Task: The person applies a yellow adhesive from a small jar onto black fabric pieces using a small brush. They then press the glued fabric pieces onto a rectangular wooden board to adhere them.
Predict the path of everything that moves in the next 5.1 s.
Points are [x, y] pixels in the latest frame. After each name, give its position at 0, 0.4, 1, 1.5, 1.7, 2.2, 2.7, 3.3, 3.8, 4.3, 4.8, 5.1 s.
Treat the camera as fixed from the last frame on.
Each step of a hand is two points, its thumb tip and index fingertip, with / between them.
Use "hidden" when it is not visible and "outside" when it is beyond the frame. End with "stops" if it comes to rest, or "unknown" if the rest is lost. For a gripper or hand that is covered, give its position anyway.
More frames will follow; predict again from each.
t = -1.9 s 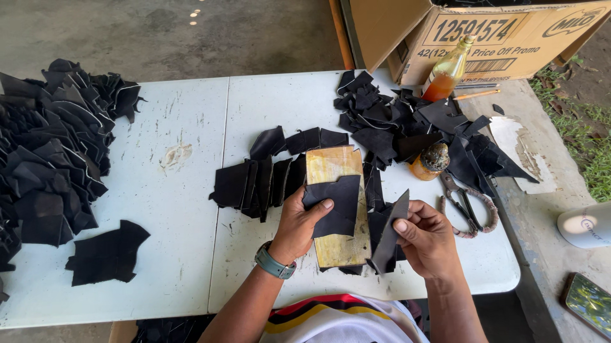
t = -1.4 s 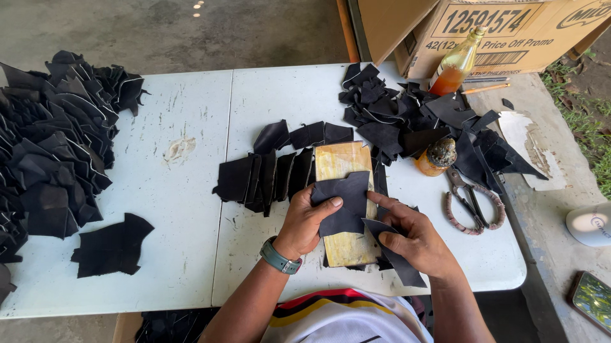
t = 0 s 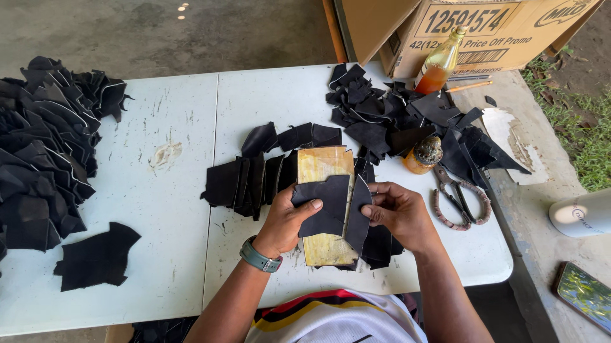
yellow-stained rectangular wooden board: [328, 206] [328, 206] [327, 207] [326, 205] [326, 204] [326, 205] [323, 203] [328, 207] [326, 204] [312, 198] [317, 201] [316, 191]
wide black fabric piece: [324, 205] [323, 206] [323, 207] [321, 205] [321, 204] [321, 205] [317, 203] [323, 206] [322, 203] [312, 192] [317, 195] [317, 186]
narrow curved black fabric piece: [358, 214] [355, 212] [355, 211] [353, 209] [353, 209] [353, 209] [361, 207] [358, 206] [351, 215] [327, 221] [331, 224] [332, 231]
left hand: [320, 203]/[322, 186] [320, 204]/[322, 188] [320, 205]/[323, 188] [317, 203]/[320, 185] [316, 203]/[319, 186] [316, 203]/[319, 186] [316, 202]/[317, 186] [321, 204]/[323, 186] [320, 199]/[327, 186] [315, 189]/[328, 178] [320, 193]/[333, 183] [318, 184]/[332, 175]
right hand: [365, 209]/[364, 190] [361, 206]/[360, 188] [362, 205]/[360, 187] [380, 189]/[372, 170] [412, 179]/[388, 167] [368, 205]/[369, 183] [371, 203]/[371, 197] [366, 202]/[367, 194] [362, 213]/[358, 192] [345, 243]/[342, 220] [340, 234]/[339, 217] [341, 237]/[341, 216]

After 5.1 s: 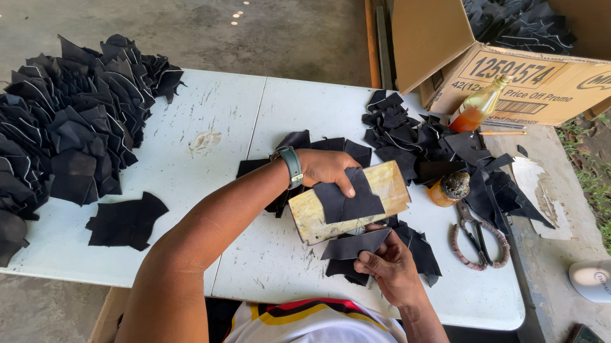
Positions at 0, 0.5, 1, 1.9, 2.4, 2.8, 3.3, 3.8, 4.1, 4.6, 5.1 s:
yellow-stained rectangular wooden board: [349, 202] [349, 206] [350, 207] [357, 210] [378, 233] [391, 236] stops
wide black fabric piece: [348, 197] [348, 202] [349, 203] [351, 208] [356, 228] [360, 231] [367, 210] stops
narrow curved black fabric piece: [356, 245] [356, 234] [353, 238] [365, 234] [383, 238] [398, 238] [405, 216] [404, 220] [404, 219] stops
left hand: [352, 196]/[365, 190] [351, 200]/[364, 193] [352, 201]/[365, 195] [356, 203]/[365, 185] [356, 226]/[350, 202] [360, 241]/[360, 215] [382, 233]/[382, 218] [382, 230]/[381, 220] [382, 232]/[381, 218] [383, 233]/[384, 208] [381, 235]/[384, 209]
right hand: [364, 253]/[367, 231] [363, 243]/[365, 231] [360, 247]/[363, 233] [376, 241]/[378, 230] [377, 237]/[390, 228] [385, 230]/[392, 217] [395, 245]/[390, 225] [395, 233]/[387, 229] [394, 233]/[387, 228] [394, 245]/[392, 232] [388, 244]/[386, 230]

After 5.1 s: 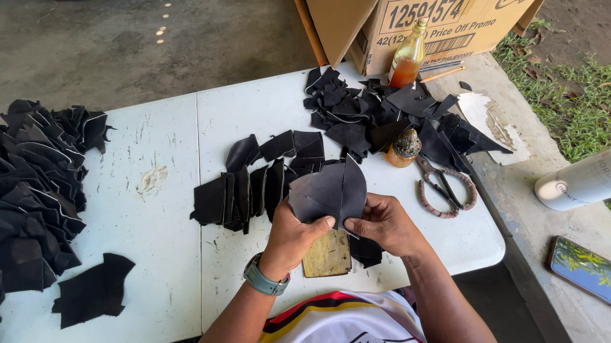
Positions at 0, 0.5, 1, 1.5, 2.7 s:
wide black fabric piece: [316, 196] [317, 197] [315, 217] [325, 222] [328, 222]
narrow curved black fabric piece: [353, 192] [351, 192] [352, 204] [354, 235] [355, 229]
left hand: [332, 220]/[329, 194] [330, 216]/[321, 191] [301, 226]/[321, 197] [340, 216]/[337, 206] [338, 202]/[340, 200]
right hand: [347, 225]/[342, 212] [344, 221]/[340, 209] [349, 233]/[342, 221] [354, 217]/[359, 212] [357, 204]/[355, 195]

